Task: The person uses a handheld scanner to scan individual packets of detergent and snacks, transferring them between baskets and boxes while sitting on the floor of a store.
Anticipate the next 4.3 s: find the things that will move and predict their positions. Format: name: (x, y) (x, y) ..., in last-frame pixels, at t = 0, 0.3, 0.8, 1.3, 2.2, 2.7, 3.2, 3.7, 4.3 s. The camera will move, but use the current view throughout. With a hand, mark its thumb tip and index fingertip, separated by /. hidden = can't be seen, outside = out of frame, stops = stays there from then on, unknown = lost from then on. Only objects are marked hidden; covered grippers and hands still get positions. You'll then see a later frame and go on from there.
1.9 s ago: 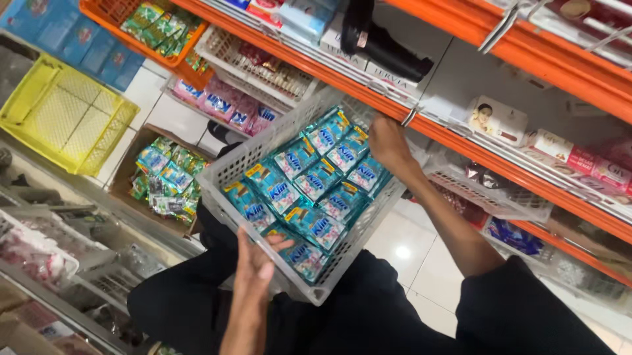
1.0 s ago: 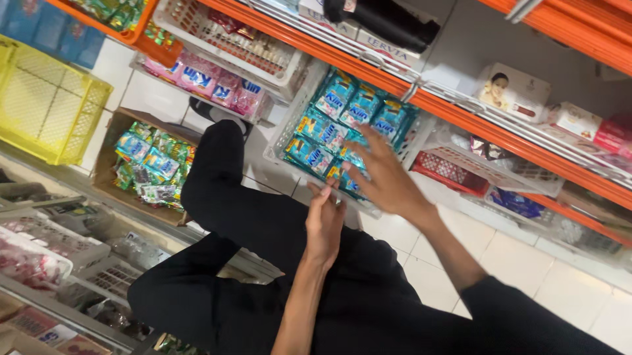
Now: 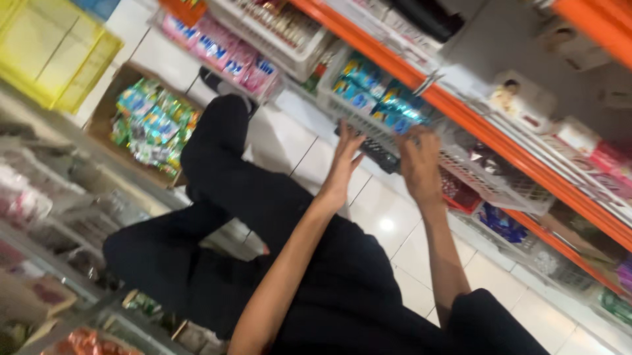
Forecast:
white basket of teal detergent sachets: (377, 99) (379, 105) (409, 129) stops
black handheld barcode scanner: (425, 12) (425, 12) (425, 12) (425, 12) (425, 12) (425, 12) (425, 12) (425, 12) (380, 7)
orange basket of green sachets: (183, 8) (183, 8) (183, 8) (183, 8) outside (223, 44) stops
white basket of red sachets: (276, 28) (276, 28) (287, 57) (299, 68) (298, 48) (313, 92) stops
left hand: (359, 141)/(340, 124) (375, 134)/(362, 116) (293, 153)/(303, 132) (316, 98)/(312, 88) (209, 12)/(176, 16) (271, 163)/(260, 144) (303, 276)/(263, 238) (291, 242)/(273, 205) (356, 133)/(342, 94)
right hand: (399, 148)/(399, 141) (404, 147)/(401, 139) (313, 91)/(315, 74) (335, 109)/(335, 102) (308, 73)/(320, 51) (283, 164)/(283, 138) (306, 278)/(273, 231) (333, 252)/(300, 207) (372, 49)/(397, 2)

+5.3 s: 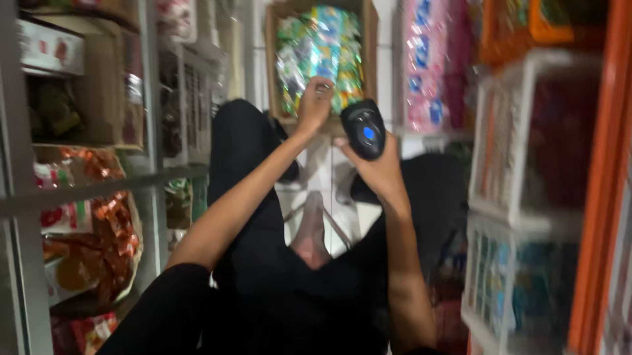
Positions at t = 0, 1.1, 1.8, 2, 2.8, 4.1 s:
black handheld barcode scanner: (363, 130) (423, 154) (438, 287) (425, 302) (382, 351) (479, 238)
teal detergent sachet strip: (324, 49) (386, 170) (515, 278) (507, 286) (464, 290) (561, 268)
left hand: (332, 90)/(329, 84) (380, 208)/(391, 202) (500, 319)/(524, 290) (497, 332)/(522, 301) (460, 315)/(480, 294) (608, 255)/(574, 282)
right hand: (339, 144)/(353, 127) (405, 170)/(411, 165) outside outside outside (557, 325)/outside

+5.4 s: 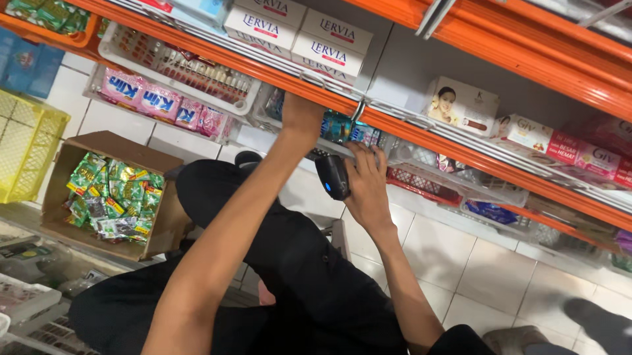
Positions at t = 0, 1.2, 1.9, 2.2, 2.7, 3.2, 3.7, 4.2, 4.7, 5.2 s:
black handheld barcode scanner: (333, 177) (239, 246) (202, 190) (190, 194) (198, 188) (194, 190) (197, 114) (186, 121) (163, 134) (128, 207)
cardboard box of green sachets: (114, 197) (114, 197) (160, 239) (143, 238) (157, 223) stops
orange basket of green sachets: (49, 18) (49, 18) (49, 18) (49, 18) (49, 18) (49, 18) (49, 18) (48, 73) (30, 129) (17, 202)
left hand: (316, 104)/(320, 81) (209, 241)/(205, 233) (245, 227)/(244, 225) (229, 213)/(228, 211) (223, 220)/(222, 217) (205, 226)/(205, 217) (156, 95)/(141, 102) (160, 89)/(155, 80) (120, 175)/(127, 171) (90, 247)/(87, 239)
right hand: (340, 181)/(345, 160) (236, 263)/(244, 268) (190, 189)/(196, 189) (180, 194)/(187, 193) (186, 185)/(191, 184) (201, 204)/(200, 198) (184, 124)/(200, 99) (183, 131)/(188, 99) (151, 149)/(164, 143) (119, 220)/(130, 206)

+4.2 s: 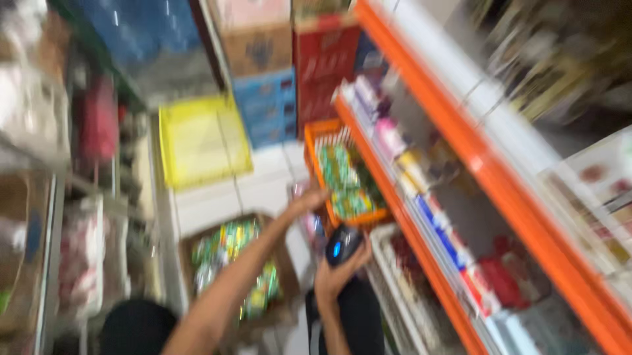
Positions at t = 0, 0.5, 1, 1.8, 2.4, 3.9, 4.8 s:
black handheld barcode scanner: (343, 246) (318, 235) (232, 255) (191, 289) (275, 258) (251, 185) (226, 197)
orange basket of green sachets: (344, 176) (307, 183) (237, 189) (193, 230) (202, 222) stops
green and silver sachet: hidden hidden hidden hidden (219, 300) (215, 207) (188, 179)
left hand: (337, 186)/(337, 172) (250, 215)/(252, 208) (164, 240)/(167, 223) (113, 257)/(64, 254) (229, 315)/(234, 291) (209, 220)/(215, 203) (183, 181)/(189, 176)
right hand: (331, 247)/(365, 237) (299, 235)/(309, 238) (214, 258)/(232, 252) (193, 309)/(196, 285) (262, 258)/(263, 263) (230, 193)/(240, 194) (208, 215)/(216, 213)

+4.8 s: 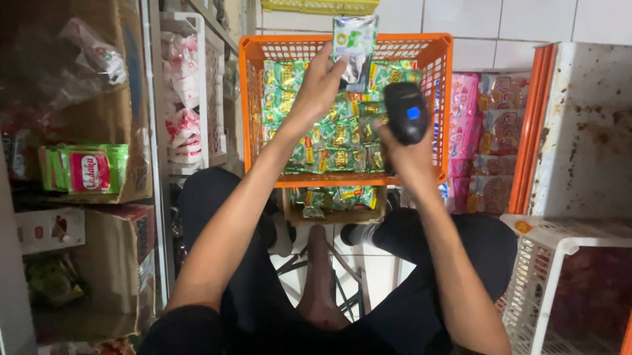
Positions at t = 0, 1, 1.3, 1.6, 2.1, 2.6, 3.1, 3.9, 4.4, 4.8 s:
black handheld barcode scanner: (406, 112) (426, 100) (418, 102) (376, 118) (350, 136) (335, 137) (338, 138) (410, 253) (386, 301) (380, 277)
orange basket of green sachets: (344, 110) (344, 110) (344, 110) (344, 110) (344, 110) (344, 110) (340, 120) (332, 138) (333, 149) (339, 146)
left hand: (348, 55)/(353, 44) (340, 157)/(340, 152) (299, 128)/(304, 117) (310, 144)/(312, 134) (301, 130)/(304, 126) (296, 154)/(300, 137) (311, 166)/(315, 162) (303, 166)/(298, 163) (306, 170)/(297, 159) (310, 170)/(309, 153)
right hand: (370, 129)/(380, 129) (421, 118)/(426, 114) (413, 117)/(419, 113) (387, 139)/(387, 126) (370, 155)/(362, 140) (339, 158)/(344, 153) (342, 159)/(351, 150) (373, 276)/(373, 267) (351, 320)/(355, 302) (352, 292)/(358, 275)

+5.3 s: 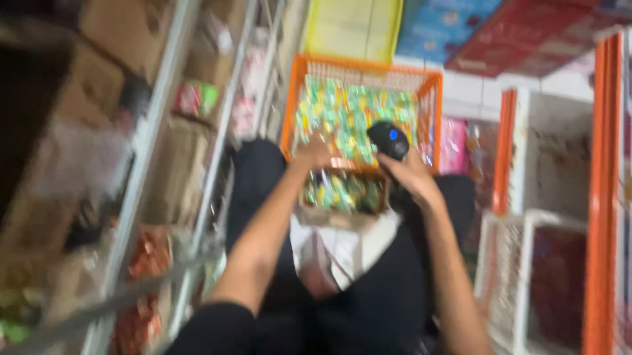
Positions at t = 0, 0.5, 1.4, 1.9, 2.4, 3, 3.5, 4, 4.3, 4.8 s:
black handheld barcode scanner: (389, 140) (352, 139) (348, 189) (349, 175) stops
orange basket of green sachets: (361, 116) (365, 94) (370, 90) stops
left hand: (339, 155)/(336, 129) (315, 147)/(325, 127) (331, 137)/(340, 113) (347, 139)/(365, 126) (363, 131)/(374, 113) (363, 134)/(376, 114) (362, 132)/(379, 116) (360, 119)/(368, 92) (350, 106)/(346, 98) (339, 108)/(339, 82)
right hand: (378, 151)/(383, 155) (358, 146)/(357, 136) (333, 205)/(335, 192) (387, 119)/(391, 116) (392, 141)/(391, 118) (373, 133)/(383, 120) (382, 115)/(408, 107) (378, 116)/(397, 99) (375, 115)/(395, 99) (357, 141)/(364, 130)

